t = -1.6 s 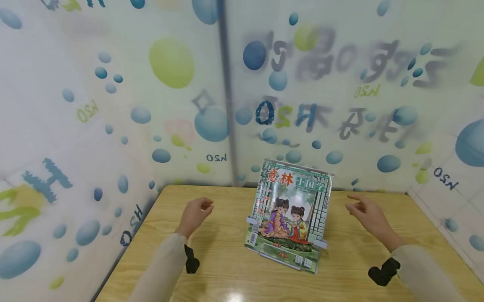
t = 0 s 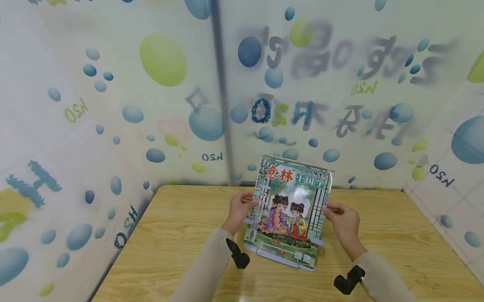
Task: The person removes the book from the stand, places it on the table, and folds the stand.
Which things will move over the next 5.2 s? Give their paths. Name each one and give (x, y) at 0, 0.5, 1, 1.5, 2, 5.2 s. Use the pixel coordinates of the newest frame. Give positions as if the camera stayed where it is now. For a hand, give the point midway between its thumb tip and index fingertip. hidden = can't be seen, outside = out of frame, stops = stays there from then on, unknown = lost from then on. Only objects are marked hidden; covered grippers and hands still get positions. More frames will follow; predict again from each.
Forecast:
green illustrated magazine: (289, 211) (291, 199) (296, 182) (319, 173) (351, 183) (380, 268)
left hand: (252, 197) (252, 193) (253, 179) (273, 174) (305, 185) (340, 272)
right hand: (320, 206) (323, 195) (329, 179) (355, 169) (389, 174) unknown

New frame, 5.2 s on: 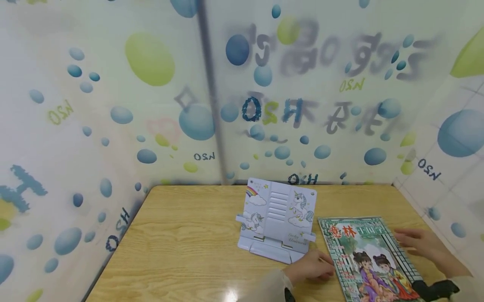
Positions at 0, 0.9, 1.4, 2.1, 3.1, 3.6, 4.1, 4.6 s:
left hand: (331, 267) (285, 227) (247, 205) (245, 197) (241, 200) (239, 206) (238, 210) (239, 216)

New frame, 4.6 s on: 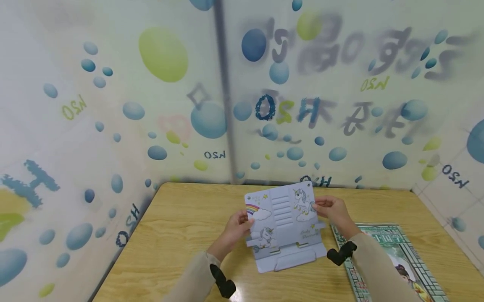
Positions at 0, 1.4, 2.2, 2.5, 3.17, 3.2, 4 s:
left hand: (250, 217) (257, 234) (257, 234) (257, 234) (257, 237) (258, 238) (266, 251)
right hand: (310, 203) (298, 193) (309, 236) (305, 241) (305, 240) (305, 239) (302, 232)

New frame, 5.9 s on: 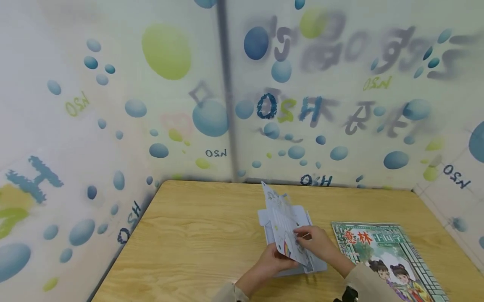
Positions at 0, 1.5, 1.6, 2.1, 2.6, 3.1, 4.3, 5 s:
lavender unicorn folding book stand: (288, 232) (290, 234) (291, 232) (296, 233) (297, 235) (297, 236) (299, 236) (293, 238)
left hand: (294, 253) (298, 255) (300, 254) (310, 251) (276, 229) (275, 238) (293, 224) (292, 219)
right hand: (293, 235) (295, 251) (297, 251) (305, 248) (305, 247) (306, 247) (305, 247) (294, 249)

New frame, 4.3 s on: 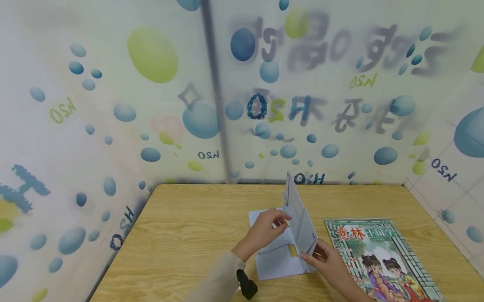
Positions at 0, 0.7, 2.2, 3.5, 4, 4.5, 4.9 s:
lavender unicorn folding book stand: (292, 234) (286, 237) (268, 241) stops
left hand: (286, 223) (284, 217) (233, 255) stops
right hand: (299, 246) (288, 248) (257, 267) (306, 246) (303, 248) (296, 252) (295, 252)

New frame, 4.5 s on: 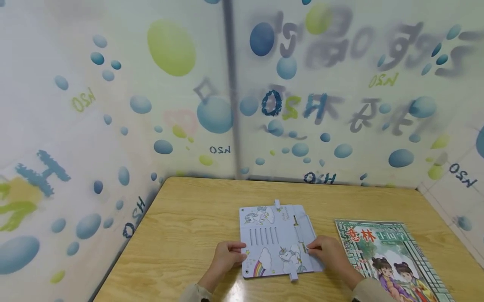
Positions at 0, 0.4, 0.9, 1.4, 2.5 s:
left hand: (242, 253) (242, 253) (242, 252) (241, 240) (275, 202)
right hand: (305, 250) (304, 250) (303, 252) (302, 256) (288, 273)

